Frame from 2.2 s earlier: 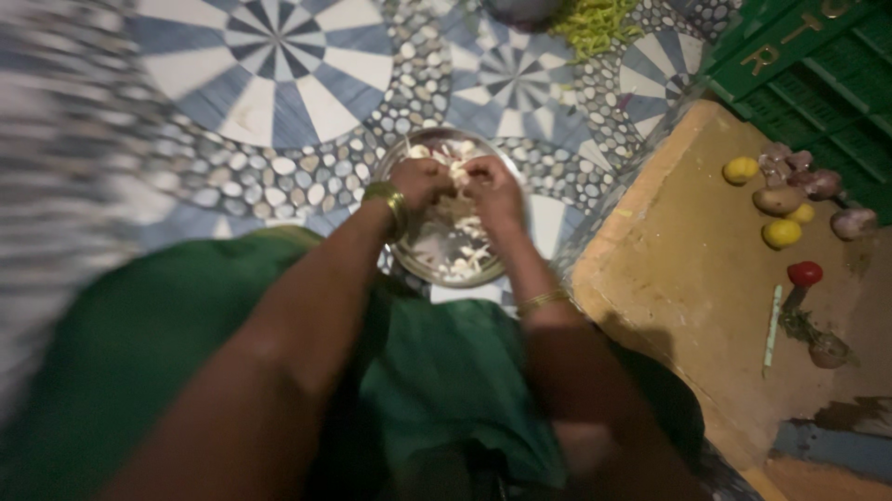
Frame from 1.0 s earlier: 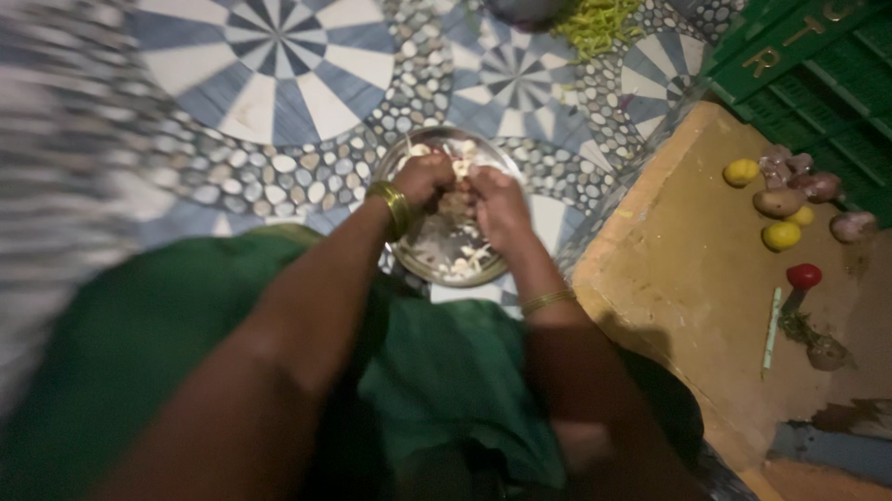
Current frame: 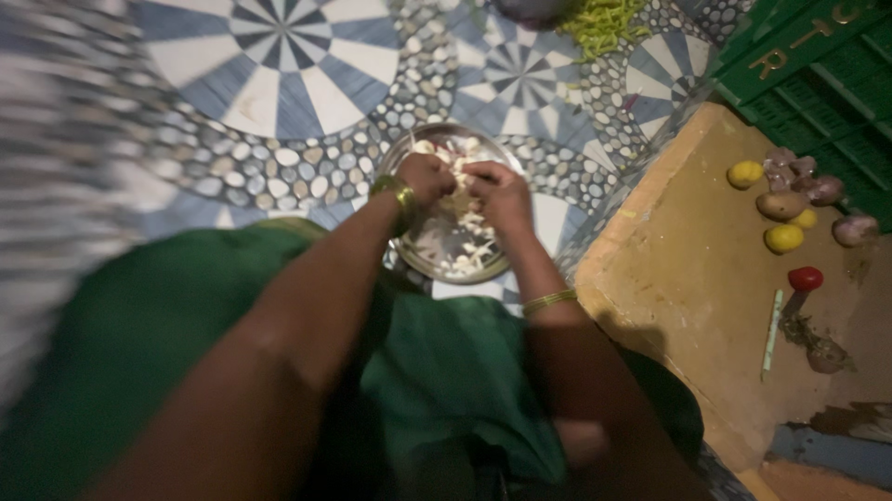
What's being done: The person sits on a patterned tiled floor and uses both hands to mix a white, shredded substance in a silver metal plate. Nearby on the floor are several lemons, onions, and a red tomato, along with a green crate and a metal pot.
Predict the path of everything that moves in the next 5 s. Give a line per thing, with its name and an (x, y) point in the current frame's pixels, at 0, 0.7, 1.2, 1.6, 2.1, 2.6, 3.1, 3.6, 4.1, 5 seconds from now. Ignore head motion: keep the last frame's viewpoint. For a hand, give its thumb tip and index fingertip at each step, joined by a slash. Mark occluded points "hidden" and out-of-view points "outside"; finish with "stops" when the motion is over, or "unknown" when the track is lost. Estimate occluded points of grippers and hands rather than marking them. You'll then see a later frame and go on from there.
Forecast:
left hand: (453, 182)/(448, 186) (452, 183)/(451, 184) (463, 164)/(463, 162) (462, 168)/(460, 166) (455, 173)/(452, 181) (456, 189)/(449, 177) (457, 186)/(454, 186) (445, 169)/(449, 179) (431, 142)/(433, 147) (430, 161)/(438, 170)
right hand: (469, 181)/(465, 169) (474, 178)/(469, 170) (471, 174)/(469, 173) (471, 179)/(470, 165) (470, 181)/(470, 171) (470, 180)/(463, 170) (471, 186)/(467, 182) (477, 188)/(476, 186) (469, 230)/(475, 229) (465, 211)/(461, 204)

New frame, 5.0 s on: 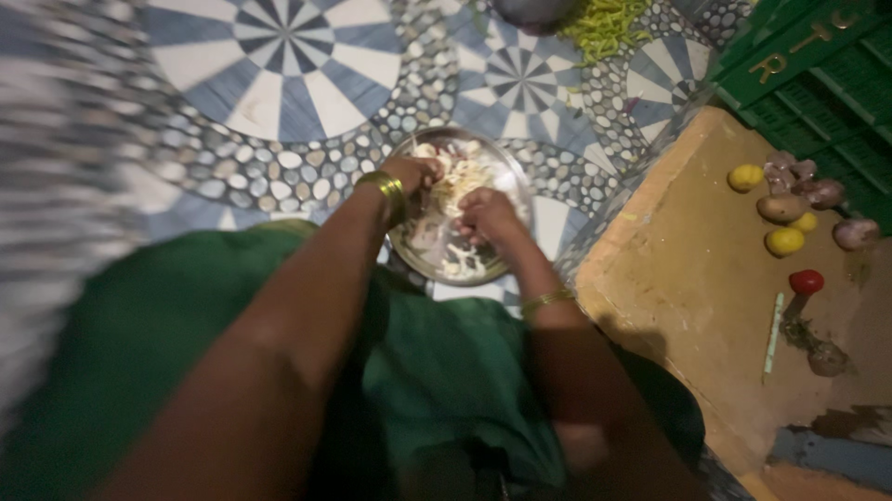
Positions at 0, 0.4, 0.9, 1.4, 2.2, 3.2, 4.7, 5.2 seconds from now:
pile of white shredded pieces: (457, 186) (465, 189) (458, 179) (458, 187) (461, 186) (465, 205) stops
left hand: (432, 165)/(440, 174) (438, 162)/(435, 174) (433, 208)/(435, 204) (450, 193)/(444, 201) (461, 221)/(459, 219) (475, 191)/(458, 181) (474, 175)/(471, 175) (479, 184)/(477, 177)
right hand: (465, 214)/(462, 207) (453, 230)/(452, 229) (454, 210)/(454, 209) (470, 195)/(466, 197) (483, 216)/(482, 219) (479, 189)/(476, 180) (487, 178)/(484, 176) (486, 178)/(489, 184)

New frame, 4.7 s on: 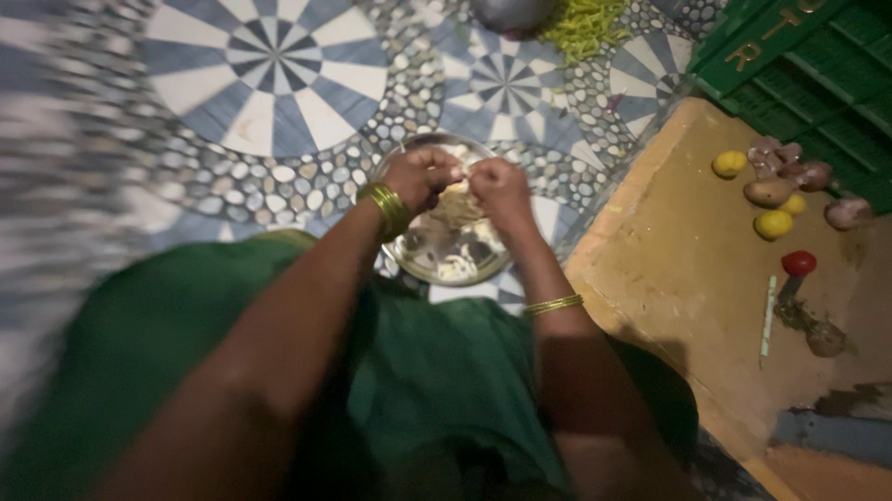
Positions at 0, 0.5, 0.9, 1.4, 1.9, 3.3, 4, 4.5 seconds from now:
left hand: (460, 171)/(457, 172) (465, 181)/(463, 173) (460, 164)/(462, 166) (457, 189)/(456, 184) (454, 191)/(453, 191) (453, 188)/(449, 191) (449, 180)/(445, 183) (450, 191)/(444, 192)
right hand: (475, 174)/(471, 172) (473, 174)/(476, 180) (466, 194)/(467, 196) (469, 175)/(470, 171) (470, 185)/(467, 189) (467, 190)/(464, 190) (465, 187)/(464, 178) (466, 192)/(464, 185)

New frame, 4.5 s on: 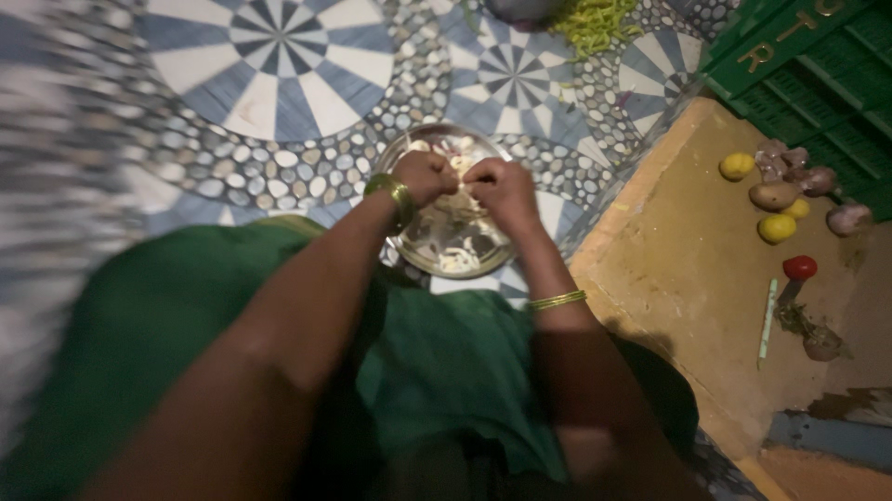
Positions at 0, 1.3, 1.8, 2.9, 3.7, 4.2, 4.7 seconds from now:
pile of white shredded pieces: (457, 193) (448, 167) (457, 182) (453, 178) (452, 174) (456, 184) (457, 182)
left hand: (454, 186)/(448, 187) (459, 178)/(452, 205) (423, 208)/(415, 198) (433, 196)/(445, 189) (434, 210)/(443, 204) (419, 216)/(425, 204) (434, 193)/(434, 202)
right hand: (471, 188)/(469, 180) (468, 189)/(471, 178) (456, 241)/(457, 230) (466, 184)/(469, 179) (466, 217)/(459, 216) (466, 220)/(469, 223) (465, 225)/(462, 226)

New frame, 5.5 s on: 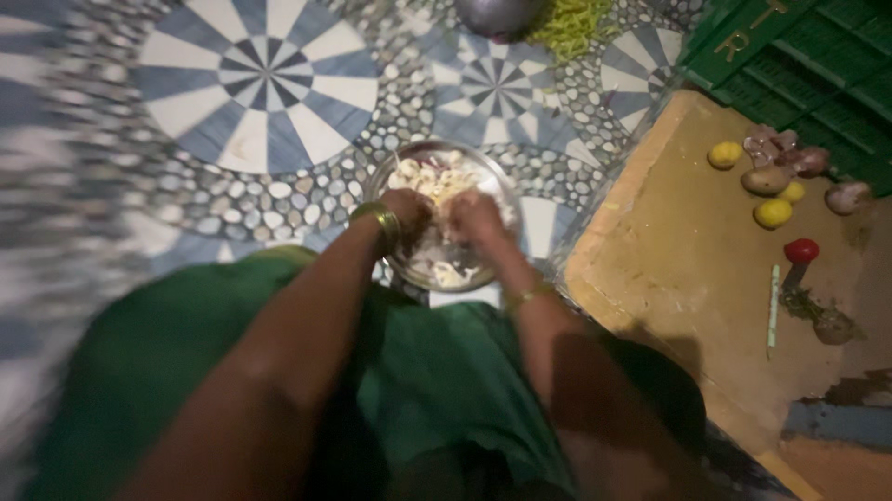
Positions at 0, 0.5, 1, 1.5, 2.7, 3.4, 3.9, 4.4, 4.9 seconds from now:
left hand: (417, 223)/(423, 217) (456, 144)/(452, 147) (448, 156)/(442, 150) (452, 157)/(443, 151) (453, 157)/(448, 167) (440, 165)/(442, 170) (454, 170)/(449, 163) (449, 174)/(448, 168) (452, 164)/(453, 170)
right hand: (454, 211)/(447, 207) (462, 149)/(469, 142) (460, 159)/(459, 154) (457, 158)/(464, 157) (458, 168)/(458, 164) (474, 156)/(477, 149) (464, 169)/(461, 165) (463, 174)/(465, 178) (459, 184)/(461, 186)

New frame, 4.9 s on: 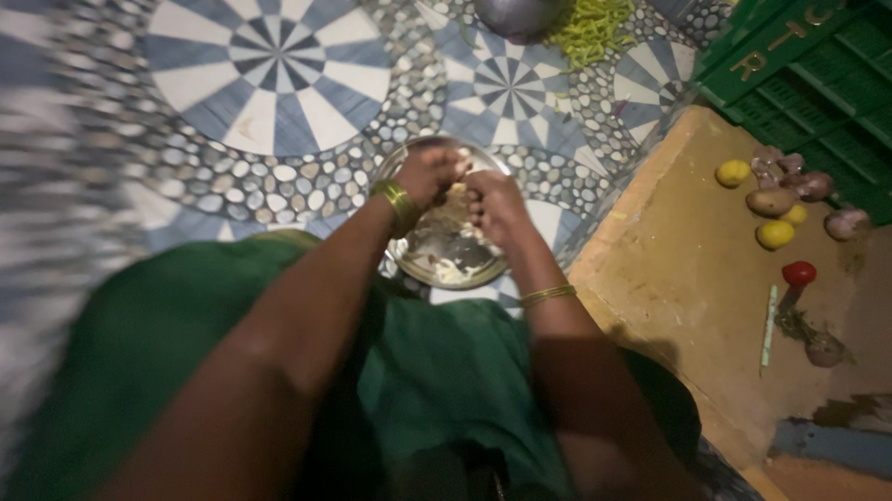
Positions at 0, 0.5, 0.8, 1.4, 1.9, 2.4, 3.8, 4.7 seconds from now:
round silver metal plate: (449, 213) (449, 213) (449, 213) (449, 213) (449, 213) (449, 213) (450, 210) (416, 195)
pile of white shredded pieces: (453, 202) (454, 203) (455, 207) (449, 202) (453, 199) (448, 189) (420, 192) (430, 176)
left hand: (465, 163)/(466, 170) (456, 189)/(456, 189) (462, 184)/(446, 180) (456, 173)/(449, 175) (448, 184)/(442, 188) (420, 184)/(426, 182) (368, 173)/(365, 181) (396, 101)/(460, 136)
right hand: (470, 183)/(473, 186) (463, 178)/(464, 174) (466, 179)/(464, 177) (464, 172)/(461, 175) (482, 174)/(473, 176) (447, 205)/(440, 208) (449, 172)/(454, 160) (477, 142)/(453, 140)

